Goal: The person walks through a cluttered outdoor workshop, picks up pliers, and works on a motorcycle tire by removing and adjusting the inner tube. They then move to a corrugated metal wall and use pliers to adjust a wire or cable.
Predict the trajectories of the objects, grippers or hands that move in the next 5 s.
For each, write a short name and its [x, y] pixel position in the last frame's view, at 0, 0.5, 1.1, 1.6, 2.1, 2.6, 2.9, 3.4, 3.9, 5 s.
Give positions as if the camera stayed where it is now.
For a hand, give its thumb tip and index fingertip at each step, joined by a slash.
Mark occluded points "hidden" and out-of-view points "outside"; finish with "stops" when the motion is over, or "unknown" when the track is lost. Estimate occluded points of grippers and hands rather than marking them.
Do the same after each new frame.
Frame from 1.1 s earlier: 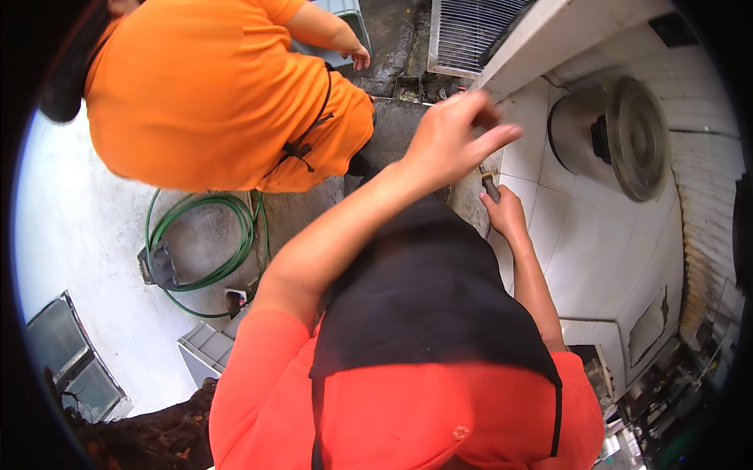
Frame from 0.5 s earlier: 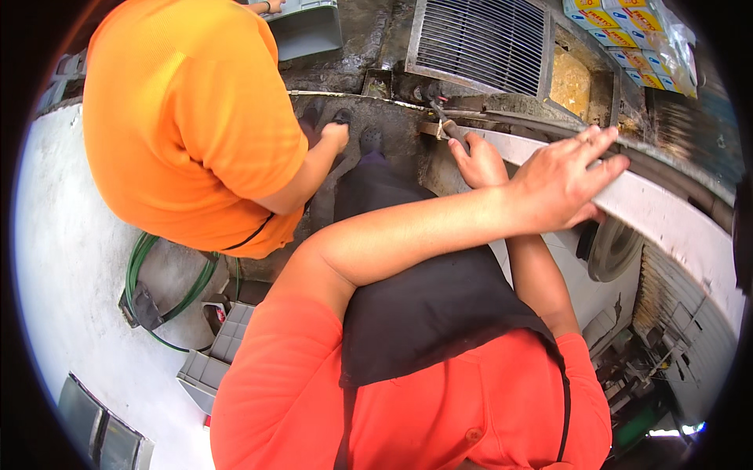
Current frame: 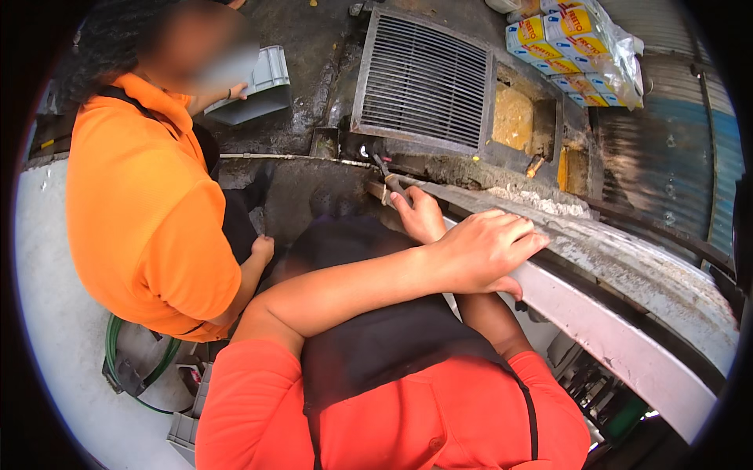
black and yellow pliers: [393, 183] [413, 177] [415, 194] [377, 75] outside hidden hidden hidden hidden hidden
left hand: [515, 296]/[544, 240] [516, 291]/[526, 246] [501, 267]/[498, 238] [293, 36]/[294, 32] unknown
right hand: [393, 194]/[403, 200] [413, 202]/[416, 211] [404, 213]/[409, 221] [369, 79]/[371, 95] outside unknown

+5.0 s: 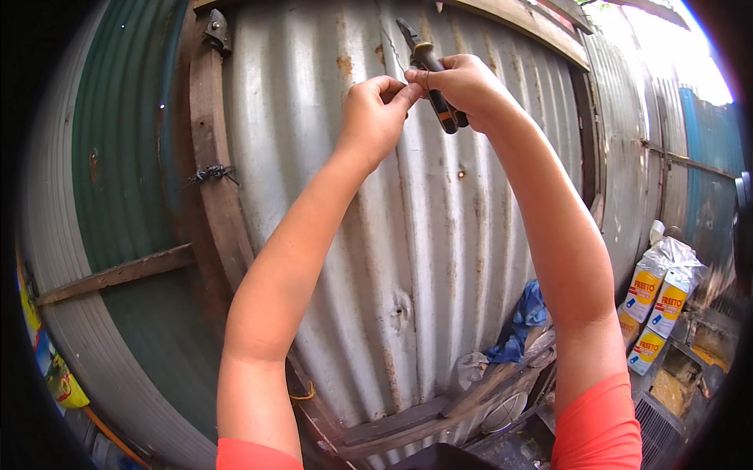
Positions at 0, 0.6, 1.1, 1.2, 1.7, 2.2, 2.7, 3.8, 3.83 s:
black and yellow pliers: [428, 61] [442, 56] [412, 73] [416, 82] [423, 30] [423, 34] [432, 51] [418, 45] [417, 49]
thin metal wire: [408, 78] [409, 58] [400, 72] [399, 75] [391, 61] [330, 34] [359, 50] [370, 12] [367, 10]
left hand: [424, 86]/[416, 98] [396, 43]/[407, 51] [391, 42]/[396, 49] [389, 44]/[395, 50] [392, 64]/[381, 62] [330, 25]/[338, 27] [360, 41]/[365, 46] outside outside
right hand: [411, 75]/[427, 87] [426, 74]/[438, 74] [398, 93]/[409, 100] [402, 96]/[409, 107] [410, 55]/[428, 57] [415, 32]/[425, 48] [433, 56]/[434, 65] [421, 25]/[414, 41] [417, 29]/[412, 46]

